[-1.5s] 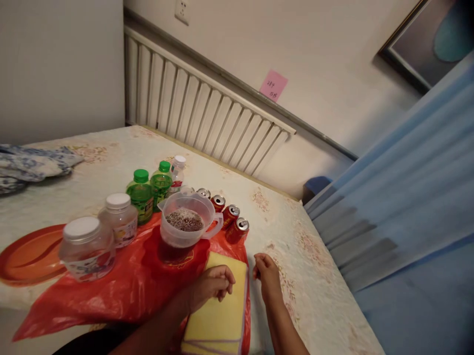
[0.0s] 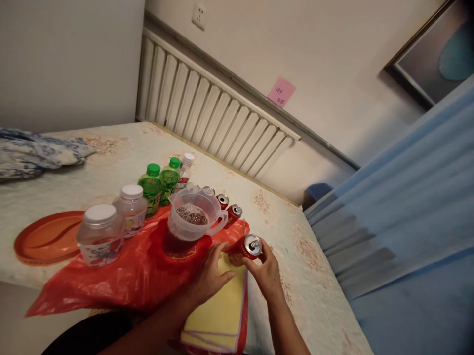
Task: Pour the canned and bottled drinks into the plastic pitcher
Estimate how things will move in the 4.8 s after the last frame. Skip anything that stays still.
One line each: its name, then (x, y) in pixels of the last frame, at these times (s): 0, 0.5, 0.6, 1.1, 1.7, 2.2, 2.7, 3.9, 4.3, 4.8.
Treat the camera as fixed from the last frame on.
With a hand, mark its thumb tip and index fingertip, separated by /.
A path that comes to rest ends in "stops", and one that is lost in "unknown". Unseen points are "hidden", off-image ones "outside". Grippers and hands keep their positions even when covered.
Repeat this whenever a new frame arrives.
red drink can: (246, 249) (237, 258) (236, 259) (230, 262) (226, 264) (225, 267) (226, 270) (230, 255) stops
clear plastic pitcher: (190, 221) (190, 221) (190, 221) (190, 221) (190, 221) (191, 222) (199, 219) (288, 270) (285, 279) (280, 281)
left hand: (230, 273)/(228, 243) (234, 274)/(233, 245) (233, 275)/(232, 246) (225, 280)/(227, 250) (221, 285)/(223, 251) (218, 290)/(220, 254) (218, 295)/(220, 254) (226, 270)/(227, 244) stops
right hand: (243, 257)/(253, 236) (234, 269)/(243, 244) (233, 269)/(241, 244) (259, 253)/(252, 243) (239, 215)/(230, 214) (220, 210)/(221, 226) (229, 205)/(233, 217) (326, 248)/(336, 271) (321, 254)/(332, 281) (313, 255)/(326, 283)

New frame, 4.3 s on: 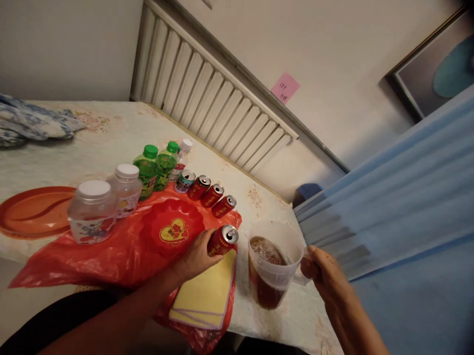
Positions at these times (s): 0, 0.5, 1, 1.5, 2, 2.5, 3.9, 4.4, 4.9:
right hand: (308, 245)/(314, 268) (301, 245)/(310, 270) (296, 243)/(306, 267) (293, 242)/(305, 265) (292, 241)/(305, 264) stops

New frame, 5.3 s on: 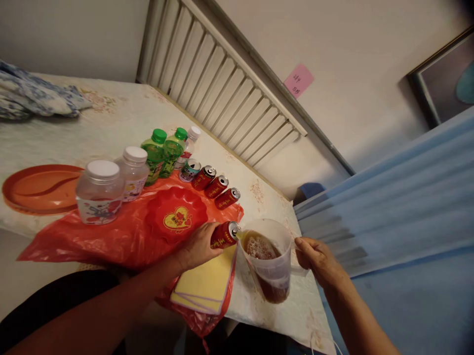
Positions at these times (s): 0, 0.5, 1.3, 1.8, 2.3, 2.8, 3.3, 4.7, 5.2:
red drink can: (224, 235) (225, 235) (225, 237) (224, 257) (219, 259) (222, 253) (233, 248) (254, 222) (253, 221)
clear plastic pitcher: (268, 259) (268, 260) (266, 251) (246, 203) (202, 195) (195, 199) stops
left hand: (219, 247)/(223, 226) (218, 247)/(222, 226) (219, 250)/(223, 227) (213, 277)/(224, 246) (210, 283)/(220, 247) (213, 273)/(221, 242) (224, 262)/(231, 238) (223, 250)/(228, 240) (222, 251)/(228, 241)
right hand: (294, 238)/(307, 260) (293, 238)/(305, 259) (301, 235)/(306, 257) (285, 199)/(287, 215) (237, 188)/(237, 201) (239, 198)/(231, 201) (231, 271)/(243, 245) (250, 224)/(255, 220) (243, 226)/(251, 226)

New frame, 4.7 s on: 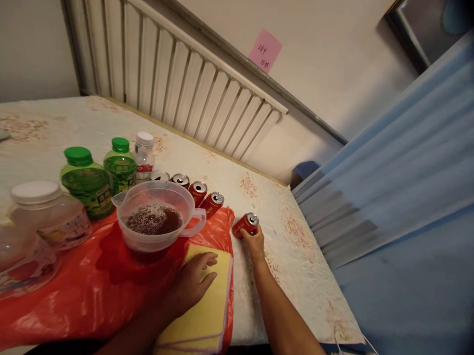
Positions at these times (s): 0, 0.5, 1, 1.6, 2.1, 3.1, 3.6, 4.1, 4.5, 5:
red drink can: (246, 226) (246, 225) (245, 224) (245, 224) (246, 224) (238, 231) stops
red drink can: (212, 204) (212, 204) (212, 204) (212, 204) (212, 204) (212, 204) (233, 227) (217, 272) (212, 278) (211, 276)
left hand: (211, 273)/(216, 258) (210, 275)/(217, 260) (209, 276)/(216, 261) (209, 276)/(216, 261) (210, 275)/(216, 261) (205, 277)/(212, 262) (206, 275)/(207, 248) (210, 294)/(215, 256) (203, 295)/(211, 258) (200, 298)/(210, 259)
right hand: (242, 229)/(248, 222) (236, 233)/(245, 230) (237, 231)/(246, 223) (236, 231)/(245, 224) (236, 232)/(247, 223) (207, 205)/(222, 191) (230, 231)/(241, 209) (216, 290)/(226, 244) (226, 271)/(221, 253) (229, 256)/(223, 245)

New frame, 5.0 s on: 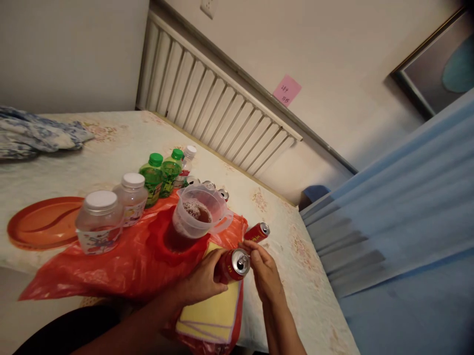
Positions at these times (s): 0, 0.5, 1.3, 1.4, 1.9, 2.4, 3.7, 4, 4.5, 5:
red drink can: (233, 266) (229, 269) (229, 272) (229, 272) (229, 269) (233, 259) stops
clear plastic pitcher: (195, 217) (195, 217) (196, 215) (199, 213) (244, 210) (288, 258) (280, 289) stops
left hand: (221, 285)/(231, 254) (217, 289)/(228, 258) (215, 296)/(226, 259) (215, 296)/(226, 259) (217, 292)/(227, 257) (225, 278)/(232, 249) (224, 272)/(229, 245) stops
right hand: (252, 249)/(245, 242) (237, 215)/(225, 219) (227, 203)/(232, 214) (231, 203)/(236, 214) (281, 196)/(287, 208) (329, 236)/(338, 259) (312, 265)/(324, 290) (309, 262)/(322, 286) stops

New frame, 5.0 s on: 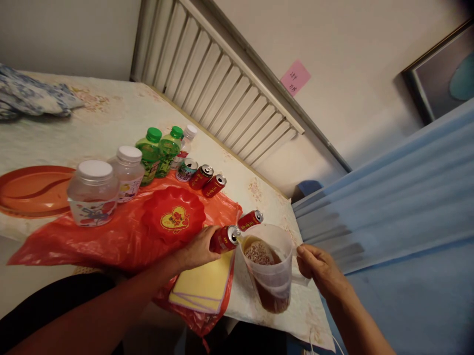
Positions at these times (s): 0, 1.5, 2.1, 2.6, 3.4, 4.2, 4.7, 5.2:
red drink can: (224, 239) (224, 240) (224, 240) (225, 241) (224, 241) (224, 242) (223, 242) (220, 256)
clear plastic pitcher: (269, 266) (269, 266) (268, 267) (269, 267) (269, 267) (267, 267) (267, 268) (263, 224)
left hand: (217, 253)/(223, 231) (216, 253)/(223, 232) (216, 253)/(222, 233) (216, 253)/(222, 233) (216, 254)/(223, 234) (216, 254)/(223, 234) (217, 257)/(223, 234) (209, 277)/(221, 246)
right hand: (297, 246)/(307, 268) (296, 247)/(307, 267) (295, 247)/(308, 266) (295, 248)/(308, 267) (294, 247)/(306, 266) (292, 247)/(305, 267) (299, 250)/(307, 272) (300, 213)/(303, 231)

